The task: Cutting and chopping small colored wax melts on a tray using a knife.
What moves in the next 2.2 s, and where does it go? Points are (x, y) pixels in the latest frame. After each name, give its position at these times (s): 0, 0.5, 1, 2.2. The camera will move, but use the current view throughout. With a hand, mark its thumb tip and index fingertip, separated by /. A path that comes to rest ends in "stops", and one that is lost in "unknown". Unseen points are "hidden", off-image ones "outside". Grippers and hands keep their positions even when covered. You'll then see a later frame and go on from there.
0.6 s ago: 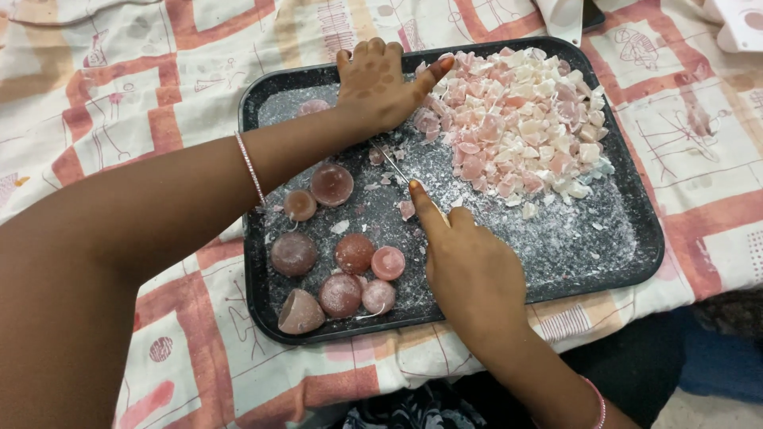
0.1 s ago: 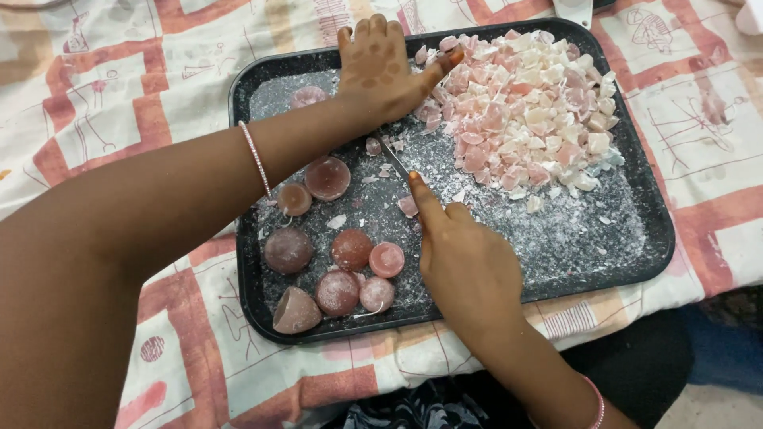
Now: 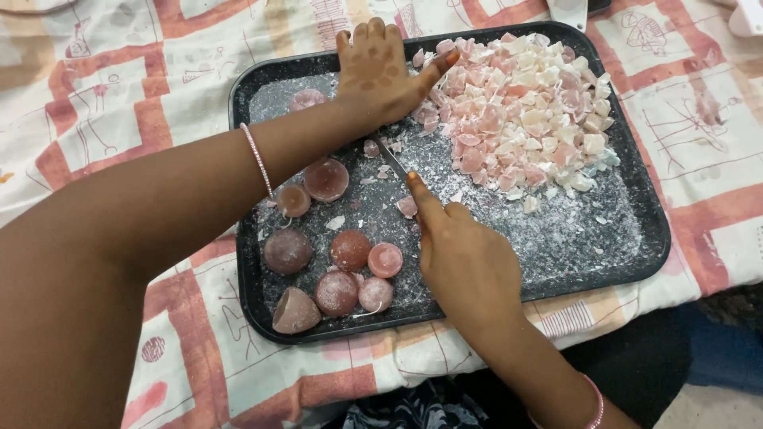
small kitchen knife: (404, 175) (405, 165) (517, 130) (423, 204)
left hand: (455, 63)/(390, 28) (452, 13)/(392, 7) (278, 100)/(250, 85) (260, 109)/(237, 102)
right hand: (423, 226)/(413, 178) (427, 222)/(415, 172) (525, 189)/(527, 143) (457, 237)/(443, 206)

